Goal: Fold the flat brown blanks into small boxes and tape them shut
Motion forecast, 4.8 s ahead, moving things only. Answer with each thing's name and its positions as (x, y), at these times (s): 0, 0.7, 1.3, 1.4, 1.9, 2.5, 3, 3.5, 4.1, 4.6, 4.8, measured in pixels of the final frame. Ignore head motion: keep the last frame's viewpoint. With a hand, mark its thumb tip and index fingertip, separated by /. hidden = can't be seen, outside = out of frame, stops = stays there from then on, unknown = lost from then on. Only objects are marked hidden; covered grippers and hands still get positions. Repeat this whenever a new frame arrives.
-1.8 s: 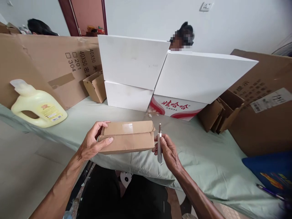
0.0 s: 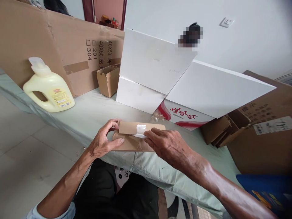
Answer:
small brown cardboard box: (136, 137) (142, 138) (141, 140) (141, 141) (138, 145) (139, 142) (135, 147) (138, 145) (138, 142) (138, 157) (137, 153)
slim white craft knife: (142, 136) (164, 142) (174, 159) (183, 163) (183, 163) (183, 163) (183, 163) (183, 163) hidden hidden hidden
short strip of clear tape: (140, 145) (150, 144) (150, 147) (150, 148) (153, 154) (204, 148) (164, 116) (161, 117) hidden hidden hidden
left hand: (124, 139)/(117, 132) (124, 140)/(119, 132) (123, 143)/(129, 126) (123, 144)/(129, 126) (122, 150)/(129, 130) (126, 149)/(125, 129) (123, 149)/(121, 132) (123, 149)/(123, 130) (120, 151)/(132, 126) (114, 166)/(129, 134) (114, 162)/(125, 133)
right hand: (147, 136)/(149, 142) (180, 146)/(177, 150) (178, 157)/(176, 153) (178, 155)/(176, 150) (156, 149)/(153, 151) (205, 158)/(195, 156) (170, 115)/(166, 117) (166, 117)/(164, 117) (151, 152)/(151, 138) (160, 155)/(164, 152) (164, 160)/(167, 161)

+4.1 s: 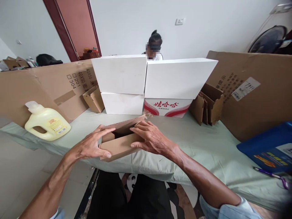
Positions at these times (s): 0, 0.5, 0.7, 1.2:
small brown cardboard box: (121, 140) (120, 151) (119, 148) (119, 157)
left hand: (109, 153)/(115, 129) (103, 165)/(112, 136) (104, 163)/(109, 136) (104, 181)/(111, 144)
right hand: (131, 144)/(130, 133) (136, 143)/(139, 141) (138, 146)/(141, 146) (140, 158)/(143, 158)

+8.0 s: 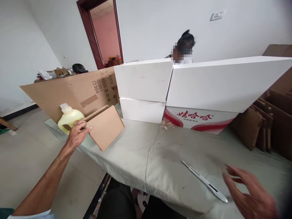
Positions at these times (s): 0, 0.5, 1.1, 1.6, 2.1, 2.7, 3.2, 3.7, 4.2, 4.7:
small brown cardboard box: (105, 127) (146, 170) (145, 163) (143, 158) (144, 162) (143, 167) (144, 156) (143, 161) (142, 163) (141, 163)
slim white craft knife: (205, 181) (205, 181) (205, 181) (205, 181) (205, 181) hidden hidden (198, 164) (155, 159) (150, 158)
crinkled piece of clear tape: hidden hidden hidden hidden hidden (143, 158) (142, 148) (143, 153) (141, 156) (141, 153)
left hand: (92, 126)/(84, 132) (126, 145)/(123, 148) (120, 156)/(126, 145) (127, 152)/(125, 138) (130, 164)/(128, 146) (122, 148)/(121, 148) (120, 154)/(117, 149) (115, 155)/(116, 153) (115, 159)/(112, 163) (116, 160)/(113, 165)
right hand: (225, 175)/(225, 160) (164, 189)/(174, 156) (153, 167)/(156, 153) (143, 147)/(145, 147) (169, 160)/(166, 153) (175, 163)/(164, 153) (179, 159)/(174, 157) (195, 163)/(198, 170) (159, 160)/(162, 168) (151, 157)/(154, 164)

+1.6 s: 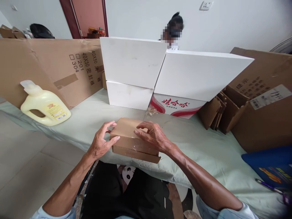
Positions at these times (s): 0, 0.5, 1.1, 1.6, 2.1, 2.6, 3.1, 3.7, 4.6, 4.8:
small brown cardboard box: (133, 140) (133, 143) (134, 147) (134, 138) (134, 142) (133, 144) (133, 144) (133, 142) (132, 140) (132, 139)
slim white craft knife: (179, 155) (179, 155) hidden hidden (175, 141) (144, 139) (139, 139) (143, 136) (137, 134) (138, 134)
crinkled piece of clear tape: hidden hidden (134, 140) (132, 131) (134, 136) (133, 138) (133, 135) (133, 134) (131, 132) (132, 131)
left hand: (118, 135)/(116, 122) (120, 146)/(118, 130) (114, 132)/(111, 132) (112, 138)/(107, 134) (106, 139)/(107, 137) (107, 143)/(103, 147) (107, 143)/(105, 149) (108, 145)/(106, 147) (108, 142)/(106, 145) (108, 141)/(106, 145)
right hand: (135, 129)/(136, 129) (155, 140)/(152, 134) (162, 141)/(151, 134) (164, 138)/(159, 137) (173, 140)/(175, 145) (150, 140)/(152, 146) (143, 138)/(145, 144) (146, 136)/(148, 138) (145, 132)/(151, 139) (146, 130)/(153, 138)

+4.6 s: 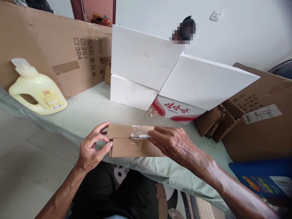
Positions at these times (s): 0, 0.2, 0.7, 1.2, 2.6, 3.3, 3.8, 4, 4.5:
small brown cardboard box: (136, 141) (136, 141) (140, 140) (143, 144) (145, 159) (146, 152) (149, 152) (151, 152) (144, 159)
slim white craft knife: (143, 136) (145, 136) (161, 137) (165, 140) (208, 175) stops
crinkled piece of clear tape: (136, 133) (137, 132) (141, 131) (145, 132) (147, 142) hidden hidden hidden hidden
left hand: (110, 141)/(108, 144) (111, 140)/(108, 144) (110, 138)/(112, 138) (116, 144)/(124, 132) (124, 141)/(131, 140) (136, 149)/(136, 149) (139, 146)/(144, 152) (144, 153)/(150, 161) (133, 131)/(133, 133)
right hand: (152, 135)/(157, 142) (154, 133)/(160, 142) (168, 136)/(172, 144) (175, 138)/(175, 145) (157, 162)/(157, 154) (153, 153)/(154, 154) (154, 149)/(153, 151) (154, 149)/(153, 151) (155, 160)/(152, 158)

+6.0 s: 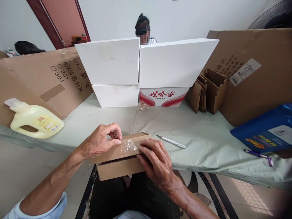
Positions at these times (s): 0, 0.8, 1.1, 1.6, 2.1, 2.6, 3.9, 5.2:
small brown cardboard box: (122, 157) (123, 155) (126, 151) (126, 151) (125, 156) (132, 162) (127, 183) (128, 152)
crinkled piece of clear tape: (129, 145) (125, 138) (126, 126) (128, 125) (144, 102) (144, 105) hidden hidden
left hand: (121, 139)/(120, 140) (122, 130)/(121, 129) (125, 125)/(126, 125) (125, 122)/(124, 122) (118, 145)/(122, 141) (121, 182)/(130, 160) (97, 177)/(101, 160) (107, 147)/(122, 142)
right hand: (142, 152)/(137, 150) (135, 140)/(137, 134) (126, 126)/(130, 131) (128, 124)/(131, 130) (145, 102)/(149, 105) (145, 108)/(147, 109) (142, 152)/(148, 157) (138, 161)/(135, 149)

